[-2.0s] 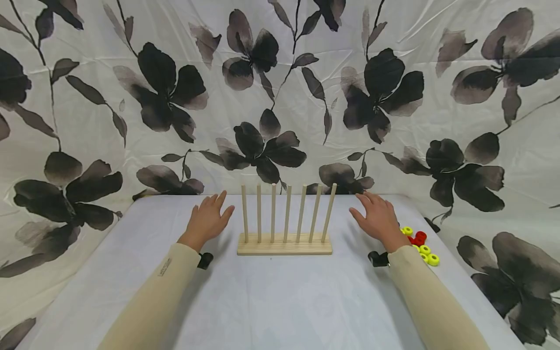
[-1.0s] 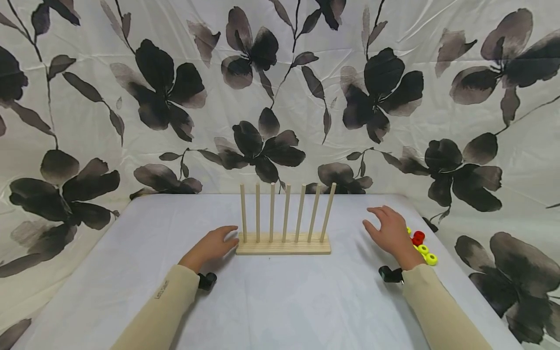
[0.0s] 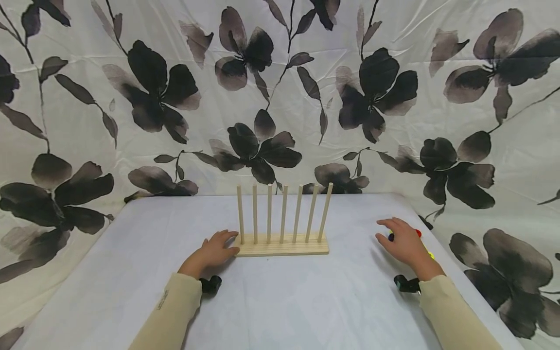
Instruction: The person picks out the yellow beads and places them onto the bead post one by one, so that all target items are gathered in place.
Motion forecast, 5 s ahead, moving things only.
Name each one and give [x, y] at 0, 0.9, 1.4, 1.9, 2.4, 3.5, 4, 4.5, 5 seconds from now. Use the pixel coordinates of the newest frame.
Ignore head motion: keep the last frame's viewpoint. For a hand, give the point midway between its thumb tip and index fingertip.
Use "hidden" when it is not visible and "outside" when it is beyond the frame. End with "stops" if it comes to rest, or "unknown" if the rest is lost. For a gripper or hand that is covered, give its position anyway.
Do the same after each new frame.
yellow bead: hidden hidden [404, 253] [403, 254] [398, 248] [373, 214] [360, 196] [348, 187] [332, 181]
right hand: [368, 228] [382, 244] [391, 254] [392, 256] [387, 250] [362, 215] [351, 197] [338, 188] [323, 183]

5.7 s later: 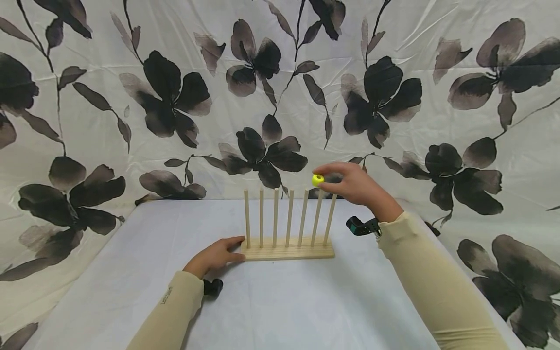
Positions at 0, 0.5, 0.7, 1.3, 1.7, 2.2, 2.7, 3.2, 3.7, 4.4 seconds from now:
yellow bead: [318, 179] [305, 178] [300, 177] [280, 179] [267, 180] [255, 183] [246, 187] [246, 191] [246, 192] [249, 246]
right hand: [309, 180] [295, 179] [290, 178] [270, 180] [259, 181] [247, 182] [239, 187] [238, 192] stops

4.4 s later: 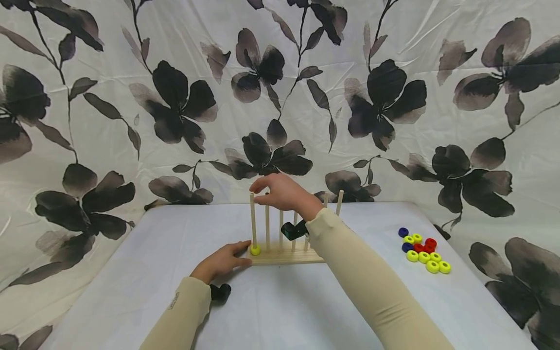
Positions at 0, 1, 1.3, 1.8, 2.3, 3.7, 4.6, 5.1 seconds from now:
right hand: [245, 195] [295, 182] [313, 184] [342, 192] [365, 204] [390, 235] [396, 252] [398, 255]

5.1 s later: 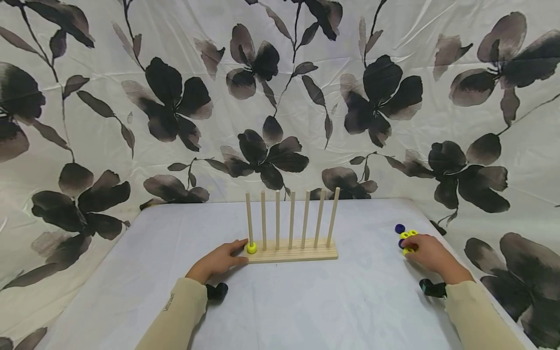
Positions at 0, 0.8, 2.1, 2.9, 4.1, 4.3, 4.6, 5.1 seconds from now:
yellow bead: [408, 252] [397, 245] [370, 223] [351, 212] [317, 192] [311, 190] [301, 187] [285, 183]
right hand: [394, 251] [383, 245] [358, 222] [339, 212] [306, 194] [299, 192] [290, 188] [274, 185]

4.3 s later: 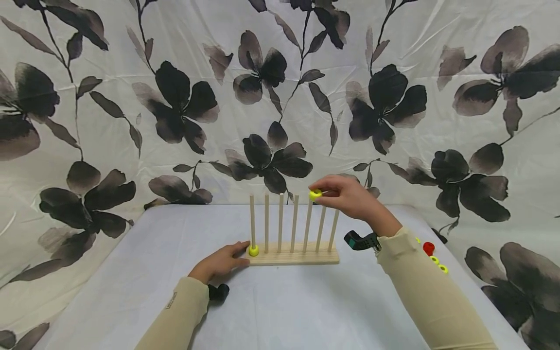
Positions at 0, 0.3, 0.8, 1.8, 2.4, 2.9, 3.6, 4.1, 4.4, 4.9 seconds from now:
yellow bead: [315, 194] [306, 191] [289, 187] [260, 186] [252, 190] [252, 192] [254, 244] stops
right hand: [304, 195] [295, 192] [279, 188] [249, 188] [243, 191] [241, 192] [242, 193] [254, 190] [269, 187] [300, 186]

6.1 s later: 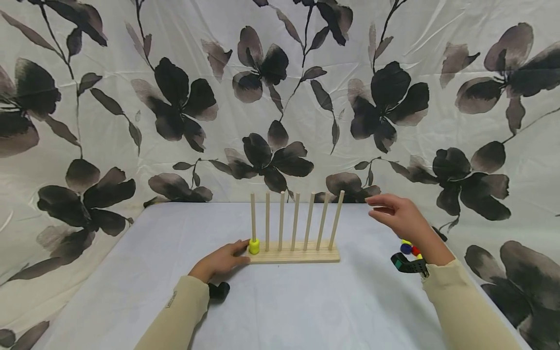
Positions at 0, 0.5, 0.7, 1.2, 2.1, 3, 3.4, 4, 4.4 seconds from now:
yellow bead: [431, 268] [431, 268] [431, 268] [431, 268] [431, 268] [431, 267] [430, 268] [422, 261] [415, 256]
right hand: [358, 207] [379, 226] [385, 232] [396, 244] [409, 253] [415, 265] [414, 268] [406, 261] [398, 256]

